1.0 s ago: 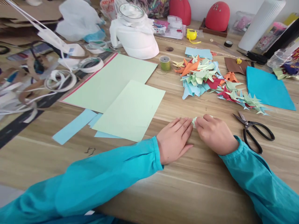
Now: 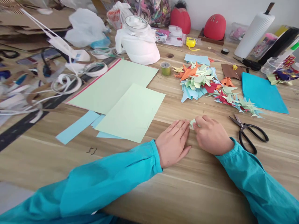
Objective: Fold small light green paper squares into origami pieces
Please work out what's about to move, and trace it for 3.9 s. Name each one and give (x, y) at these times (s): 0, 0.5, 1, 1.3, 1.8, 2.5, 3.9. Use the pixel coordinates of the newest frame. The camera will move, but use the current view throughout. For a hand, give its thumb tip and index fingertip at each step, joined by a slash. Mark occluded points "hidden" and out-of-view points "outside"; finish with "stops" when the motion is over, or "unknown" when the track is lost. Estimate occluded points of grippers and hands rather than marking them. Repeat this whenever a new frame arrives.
small light green origami paper: (192, 124) (192, 124) (191, 123) (191, 123) (191, 122) (201, 125) (199, 122)
left hand: (191, 147)/(190, 127) (191, 147)/(191, 127) (187, 143)/(188, 127) (188, 142)/(188, 127) (186, 142)/(186, 126) (194, 138)/(196, 126) (198, 133)/(195, 128)
right hand: (197, 131)/(195, 130) (198, 131)/(195, 130) (197, 132)/(195, 131) (197, 132)/(195, 131) (196, 131)/(195, 131) (200, 132)/(195, 126) (202, 126)/(200, 128)

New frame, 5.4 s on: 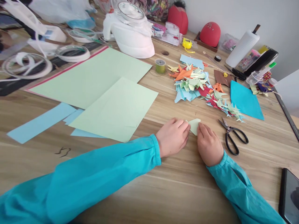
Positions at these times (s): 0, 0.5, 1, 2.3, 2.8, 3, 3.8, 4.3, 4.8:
small light green origami paper: (194, 126) (194, 123) (194, 124) (193, 126) (188, 126) (190, 129) (183, 158) (185, 157) (185, 156)
left hand: (190, 136)/(190, 128) (190, 137)/(189, 127) (189, 137)/(186, 129) (183, 132)/(187, 125) (184, 128)/(188, 120) (184, 131)/(189, 121) (193, 142)/(189, 139) (190, 131)/(187, 137) (185, 123)/(185, 139)
right hand: (200, 134)/(195, 128) (198, 134)/(191, 125) (194, 133)/(188, 125) (205, 131)/(201, 127) (189, 131)/(190, 128) (190, 131)/(193, 120) (179, 147)/(181, 149) (181, 145)/(182, 150) (181, 144)/(181, 149)

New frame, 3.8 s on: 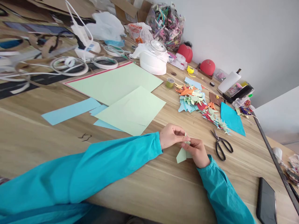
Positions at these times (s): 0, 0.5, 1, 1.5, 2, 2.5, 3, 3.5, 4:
small light green origami paper: (184, 154) (185, 153) (185, 152) (185, 153) (184, 153) (184, 155) (185, 154) (184, 150) (192, 143)
left hand: (193, 140)/(189, 139) (191, 132)/(188, 138) (188, 125)/(186, 139) (186, 128)/(183, 136) (191, 131)/(184, 137) (193, 139)/(184, 142) (193, 139)/(182, 144) (187, 125)/(185, 138) (189, 147)/(197, 136)
right hand: (181, 144)/(181, 149) (182, 144)/(181, 149) (182, 144)/(181, 149) (181, 143)/(180, 148) (182, 143)/(180, 148) (182, 145)/(181, 150) (181, 147)/(178, 148) (182, 143)/(183, 149) (194, 131)/(187, 137)

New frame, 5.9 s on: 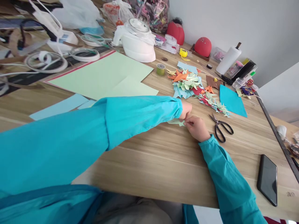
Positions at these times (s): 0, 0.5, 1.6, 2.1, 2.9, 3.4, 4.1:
left hand: (180, 120)/(183, 121) (183, 122)/(184, 120) (180, 123)/(180, 124) (181, 123)/(181, 125) (179, 122)/(176, 123) (173, 123)/(174, 121) (178, 122)/(179, 121)
right hand: (185, 124)/(183, 125) (187, 124)/(185, 124) (188, 124)/(186, 125) (187, 125)/(187, 129) stops

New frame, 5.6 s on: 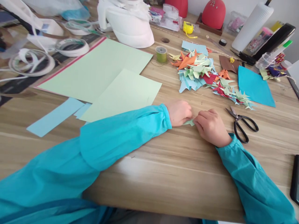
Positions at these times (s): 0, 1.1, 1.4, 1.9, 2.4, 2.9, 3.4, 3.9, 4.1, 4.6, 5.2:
small light green origami paper: (190, 123) (183, 120) (184, 119) (197, 123) (197, 125) (195, 125) (197, 124) (199, 124) stops
left hand: (191, 119)/(189, 121) (192, 144)/(194, 129) (191, 141)/(194, 128) (197, 122)/(196, 125) (197, 122)/(193, 125) (194, 121)/(190, 124) (199, 122)/(189, 125) (195, 123)/(190, 126) (194, 123)/(190, 126) (198, 123)/(190, 126) (199, 122)/(190, 125)
right hand: (196, 120)/(196, 125) (196, 124)/(195, 128) (195, 124)/(195, 129) (200, 123)/(197, 125) (202, 124)/(199, 127) (202, 122)/(200, 128) (201, 125)/(199, 128) (205, 129)/(202, 125) (203, 133)/(199, 129) (203, 131)/(200, 130) (204, 130)/(201, 130)

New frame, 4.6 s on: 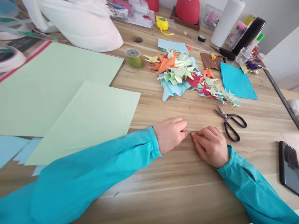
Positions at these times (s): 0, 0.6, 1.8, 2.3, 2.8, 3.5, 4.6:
small light green origami paper: (192, 132) (192, 132) (190, 132) (190, 131) (189, 131) (191, 132) (185, 133)

